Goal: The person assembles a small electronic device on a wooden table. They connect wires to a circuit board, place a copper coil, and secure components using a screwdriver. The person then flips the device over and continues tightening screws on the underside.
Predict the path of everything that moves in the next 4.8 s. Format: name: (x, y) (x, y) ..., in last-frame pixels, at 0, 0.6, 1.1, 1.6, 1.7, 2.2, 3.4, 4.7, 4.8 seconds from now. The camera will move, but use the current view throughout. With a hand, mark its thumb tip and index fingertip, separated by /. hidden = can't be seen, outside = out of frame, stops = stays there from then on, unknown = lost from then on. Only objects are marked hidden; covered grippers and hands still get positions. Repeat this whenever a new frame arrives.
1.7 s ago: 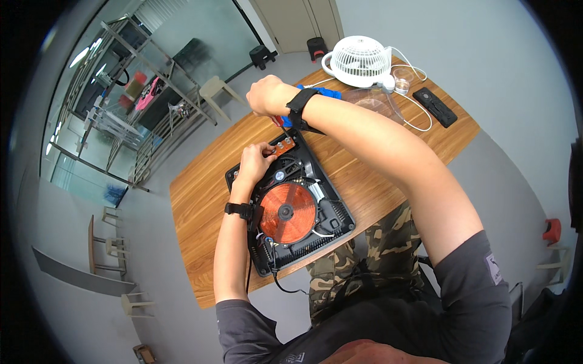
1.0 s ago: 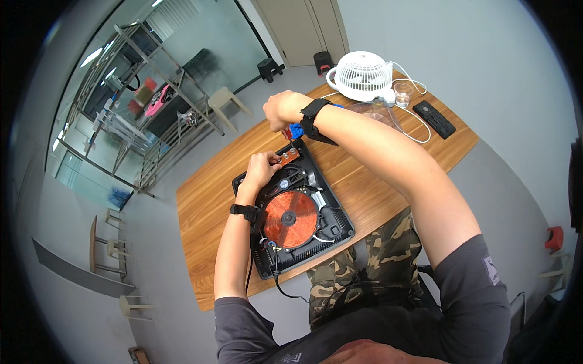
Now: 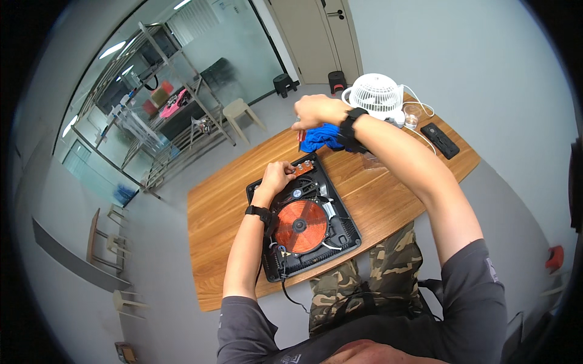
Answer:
red and white screwdriver: (302, 136) (330, 170) (321, 195) (319, 199) (319, 200) (309, 230) stops
black induction cooker base with copper coil: (302, 217) (302, 217) (302, 217) (302, 217) (302, 217) (302, 217) (298, 216) (352, 184) (352, 182)
left hand: (293, 177)/(292, 170) (295, 177)/(294, 169) (294, 173)/(298, 166) (294, 177)/(298, 166) (293, 181)/(295, 164) (238, 209)/(234, 205) (264, 229)/(258, 240) (320, 206)/(311, 222) (324, 206)/(315, 221)
right hand: (299, 129)/(310, 124) (349, 156)/(363, 152) (360, 180)/(372, 173) (360, 189)/(371, 178) (360, 188)/(374, 178) (341, 178)/(354, 175) (330, 186)/(344, 187) (369, 141)/(385, 142) (369, 139)/(385, 140)

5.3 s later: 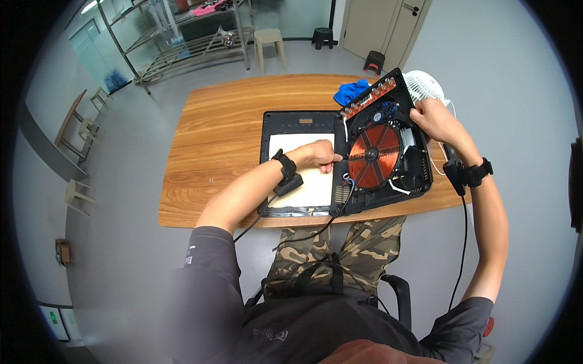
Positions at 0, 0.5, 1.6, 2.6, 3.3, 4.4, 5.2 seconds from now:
black induction cooker base with copper coil: (383, 146) (378, 146) (294, 125) (280, 139) (283, 141) (305, 147) (304, 149)
left hand: (342, 159)/(329, 169) (355, 126)/(344, 137) (273, 98)/(259, 107) (248, 124)/(237, 128) (249, 120)/(241, 130) (264, 132)/(257, 152) (265, 136)/(255, 154)
right hand: (415, 111)/(423, 121) (403, 105)/(415, 115) (328, 131)/(341, 137) (300, 207)/(295, 202) (300, 204)/(297, 201) (353, 204)/(351, 202) (356, 202)/(354, 202)

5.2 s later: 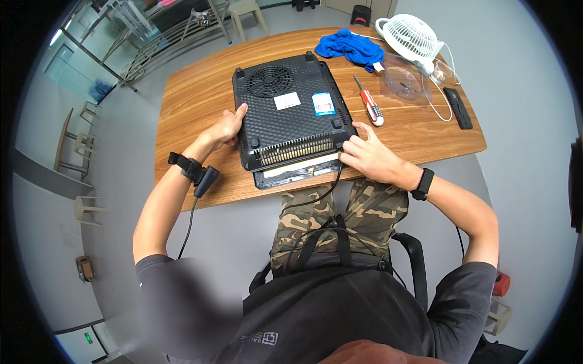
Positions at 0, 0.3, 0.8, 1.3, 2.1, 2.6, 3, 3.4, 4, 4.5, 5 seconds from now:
black induction cooker base with copper coil: (289, 109) (292, 108) (292, 107) (291, 108) (298, 92) (309, 83) (297, 109) (299, 115) stops
left hand: (246, 103)/(240, 123) (249, 105)/(241, 126) (256, 117)/(247, 133) (254, 119)/(248, 131) (261, 88)/(245, 107) (271, 69)/(248, 89) (262, 111)/(255, 128) (262, 121)/(258, 137) (259, 124)/(253, 135) (253, 128)/(249, 135) (257, 126)/(252, 131)
right hand: (350, 159)/(348, 158) (350, 161)/(350, 155) (350, 163)/(352, 157) (350, 165)/(346, 159) (368, 146)/(362, 136) (389, 132)/(383, 123) (369, 160)/(363, 151) (362, 168)/(354, 157) (359, 170)/(350, 163) stops

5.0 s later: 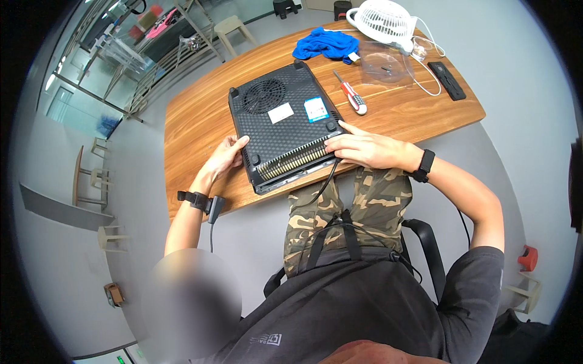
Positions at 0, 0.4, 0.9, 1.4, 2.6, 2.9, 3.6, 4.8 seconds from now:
left hand: (248, 137)/(246, 143) (245, 138)/(243, 147) (249, 140)/(242, 148) (253, 139)/(245, 150) (257, 144)/(238, 134) (255, 145)/(237, 136) (255, 147)/(234, 142) (204, 156)/(201, 151)
right hand: (346, 162)/(337, 155) (345, 162)/(336, 157) (348, 163)/(339, 159) (349, 166)/(344, 161) (347, 128)/(333, 118) (337, 132)/(320, 120) (339, 128)/(321, 118) (358, 107)/(365, 96)

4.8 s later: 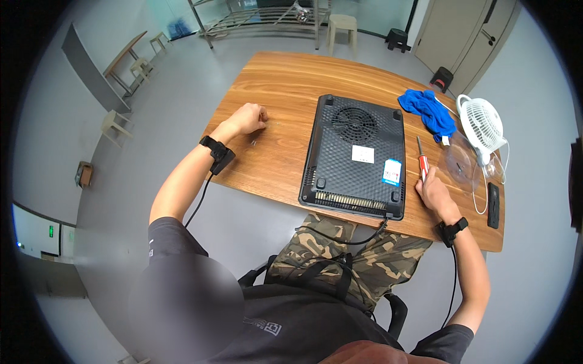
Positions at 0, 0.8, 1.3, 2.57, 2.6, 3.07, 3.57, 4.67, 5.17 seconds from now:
red and white screwdriver: (424, 164) (420, 163) (417, 163) (426, 165) (428, 165) (435, 170) (453, 178) (433, 199) (428, 197)
small screw: (265, 122) (270, 119) (357, 143) (401, 128) (401, 128) (406, 136) (410, 163) hidden hidden
left hand: (264, 126)/(263, 119) (268, 118)/(270, 116) (357, 139)/(351, 139) (398, 125)/(397, 125) (398, 126)/(397, 125) (406, 130)/(404, 131) (407, 161)/(405, 162) (396, 216)/(399, 209) (398, 211)/(403, 205)
right hand: (420, 181)/(430, 176) (414, 179)/(424, 173) (413, 176)/(421, 173) (431, 188)/(437, 174) (432, 188)/(437, 174) (440, 193)/(445, 175) (464, 190)/(473, 179) (435, 205)/(446, 193) (425, 202)/(444, 190)

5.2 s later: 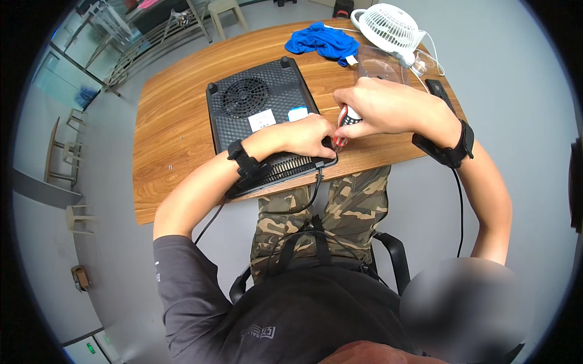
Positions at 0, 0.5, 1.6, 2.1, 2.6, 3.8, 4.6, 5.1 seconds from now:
left hand: (330, 155)/(333, 146) (343, 142)/(337, 119) (340, 144)/(333, 128) (344, 146)/(342, 131) (342, 144)/(327, 131) (337, 148)/(335, 134) (343, 152)/(345, 128) (343, 148)/(336, 134)
right hand: (341, 135)/(360, 111) (327, 119)/(353, 113) (335, 120)/(349, 106) (344, 127)/(341, 115) (346, 127)/(349, 110) (342, 123)/(347, 112) (342, 128)/(365, 123) (338, 126)/(362, 120)

